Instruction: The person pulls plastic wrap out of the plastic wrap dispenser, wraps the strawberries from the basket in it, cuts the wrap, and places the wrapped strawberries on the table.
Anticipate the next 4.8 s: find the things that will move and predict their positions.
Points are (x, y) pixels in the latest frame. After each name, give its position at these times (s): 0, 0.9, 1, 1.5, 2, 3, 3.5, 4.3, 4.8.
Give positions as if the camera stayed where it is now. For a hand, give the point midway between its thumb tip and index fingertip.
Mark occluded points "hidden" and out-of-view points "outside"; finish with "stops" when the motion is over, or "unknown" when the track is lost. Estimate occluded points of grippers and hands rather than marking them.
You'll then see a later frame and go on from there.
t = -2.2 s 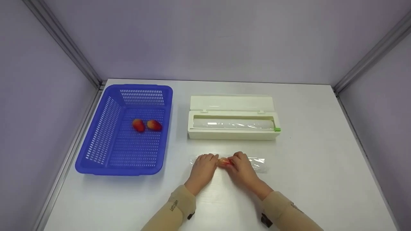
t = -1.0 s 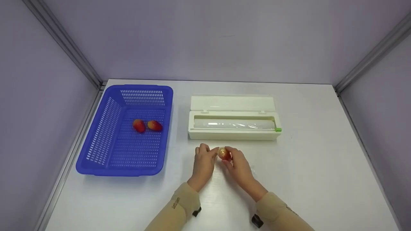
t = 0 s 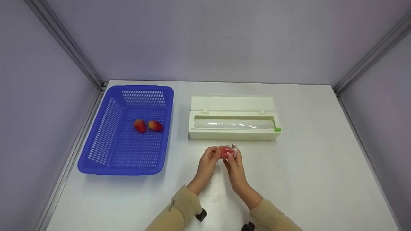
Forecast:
plastic-wrapped strawberry: (225, 152) (223, 155) (223, 156) (231, 154) (233, 160) (289, 147) (290, 142) stops
left hand: (221, 148) (220, 147) (221, 149) (226, 151) (231, 158) (286, 151) (290, 155) (280, 155) (251, 155)
right hand: (231, 147) (225, 153) (224, 153) (233, 151) (237, 156) (294, 145) (293, 141) (295, 137) (295, 137)

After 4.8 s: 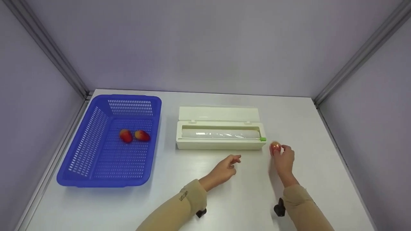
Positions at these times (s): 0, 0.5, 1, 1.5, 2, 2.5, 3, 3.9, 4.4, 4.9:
left hand: (238, 164) (198, 139) (196, 131) (198, 129) (195, 129) (192, 127) (190, 126) (191, 127) (189, 123) (191, 119)
right hand: (279, 146) (251, 140) (242, 134) (242, 131) (247, 130) (246, 131) (247, 131) (253, 131) (255, 125) (257, 120)

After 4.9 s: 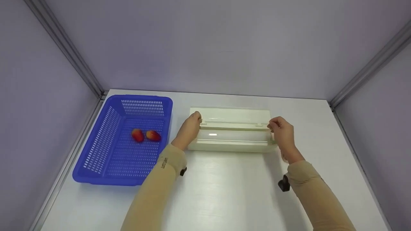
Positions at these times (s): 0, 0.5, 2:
clear plastic wrap sheet: (235, 125) (236, 125) (240, 110)
left hand: (201, 120) (202, 122) (202, 92)
right hand: (269, 122) (271, 119) (288, 97)

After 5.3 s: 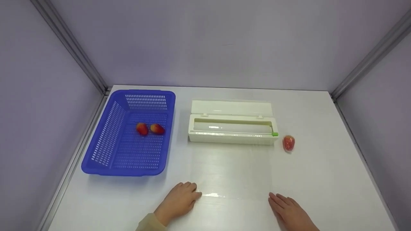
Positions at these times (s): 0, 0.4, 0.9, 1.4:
left hand: (198, 195) (199, 196) (195, 196) (170, 153)
right hand: (270, 205) (261, 192) (227, 197) (228, 197)

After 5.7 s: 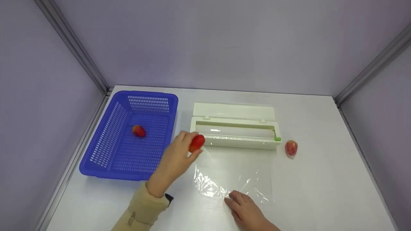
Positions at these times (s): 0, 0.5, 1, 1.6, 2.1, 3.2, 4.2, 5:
red and yellow strawberry: (196, 143) (231, 176) (231, 183) (231, 184) (231, 183) (231, 182) (231, 181) (229, 177)
clear plastic wrap sheet: (233, 173) (233, 174) (233, 174) (233, 173) (233, 172) (233, 168) (234, 168) (234, 164)
left hand: (201, 141) (232, 175) (231, 180) (228, 182) (231, 186) (231, 181) (231, 180) (229, 172)
right hand: (228, 202) (228, 206) (238, 202) (243, 196) (247, 192) (259, 186) (266, 177) (232, 176)

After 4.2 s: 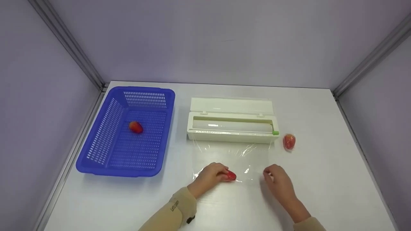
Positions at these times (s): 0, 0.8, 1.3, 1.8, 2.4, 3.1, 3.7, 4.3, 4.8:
red and yellow strawberry: (229, 175) (227, 172) (226, 171) (226, 170) (226, 170) (226, 165) (228, 163) (229, 159) (228, 155)
clear plastic wrap sheet: (232, 163) (232, 159) (232, 159) (232, 159) (232, 158) (231, 156) (232, 155) (235, 155) (235, 153)
left hand: (229, 174) (227, 167) (203, 176) (210, 175) (201, 164) (203, 163) (228, 161) (227, 157) (227, 154)
right hand: (264, 171) (230, 171) (230, 170) (230, 170) (230, 169) (230, 161) (233, 160) (263, 164) (264, 155)

